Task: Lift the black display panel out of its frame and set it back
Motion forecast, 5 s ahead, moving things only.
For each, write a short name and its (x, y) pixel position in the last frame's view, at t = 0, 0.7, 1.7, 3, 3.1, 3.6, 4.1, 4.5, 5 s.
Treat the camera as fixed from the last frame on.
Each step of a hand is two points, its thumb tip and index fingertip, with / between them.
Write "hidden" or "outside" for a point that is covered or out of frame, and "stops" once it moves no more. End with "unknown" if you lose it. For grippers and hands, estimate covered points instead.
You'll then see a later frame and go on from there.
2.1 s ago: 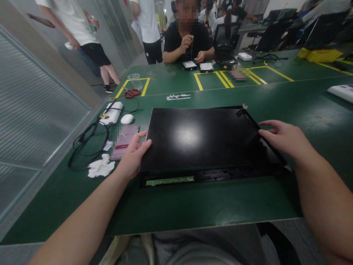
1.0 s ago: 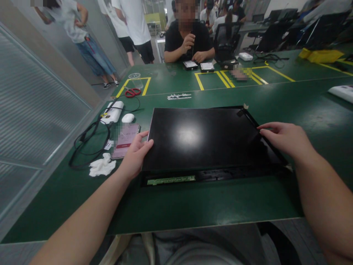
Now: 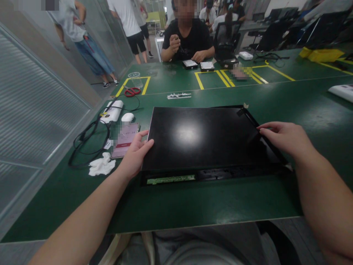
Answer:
right hand: (262, 130)/(258, 131) (262, 130)/(259, 130) (263, 129)/(259, 129) (260, 131)/(257, 129) (262, 133)/(257, 129) (268, 139)/(257, 130) stops

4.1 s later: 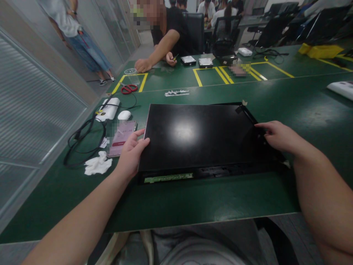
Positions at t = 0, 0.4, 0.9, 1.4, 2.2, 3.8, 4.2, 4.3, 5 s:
left hand: (151, 139)/(147, 131) (150, 139)/(146, 130) (153, 140)/(148, 131) (153, 139)/(148, 131) (154, 144)/(152, 137) (156, 147)/(153, 138) stops

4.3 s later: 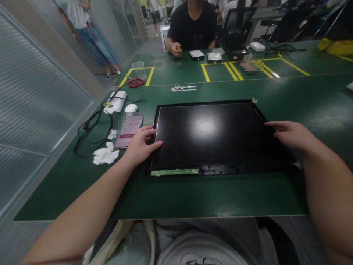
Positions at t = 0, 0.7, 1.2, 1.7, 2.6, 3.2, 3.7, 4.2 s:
left hand: (162, 142)/(159, 133) (161, 141)/(159, 133) (161, 141)/(159, 133) (161, 141)/(159, 130) (168, 163)/(175, 150) (166, 163)/(177, 154) stops

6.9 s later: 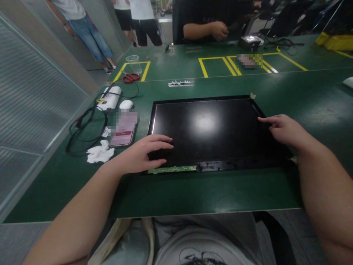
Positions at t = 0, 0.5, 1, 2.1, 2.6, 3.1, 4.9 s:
left hand: (165, 159)/(173, 150) (153, 140)/(155, 130) (152, 139)/(156, 130) (152, 138)/(156, 130) (151, 138)/(156, 130) (151, 139)/(154, 127) (150, 131)/(147, 121)

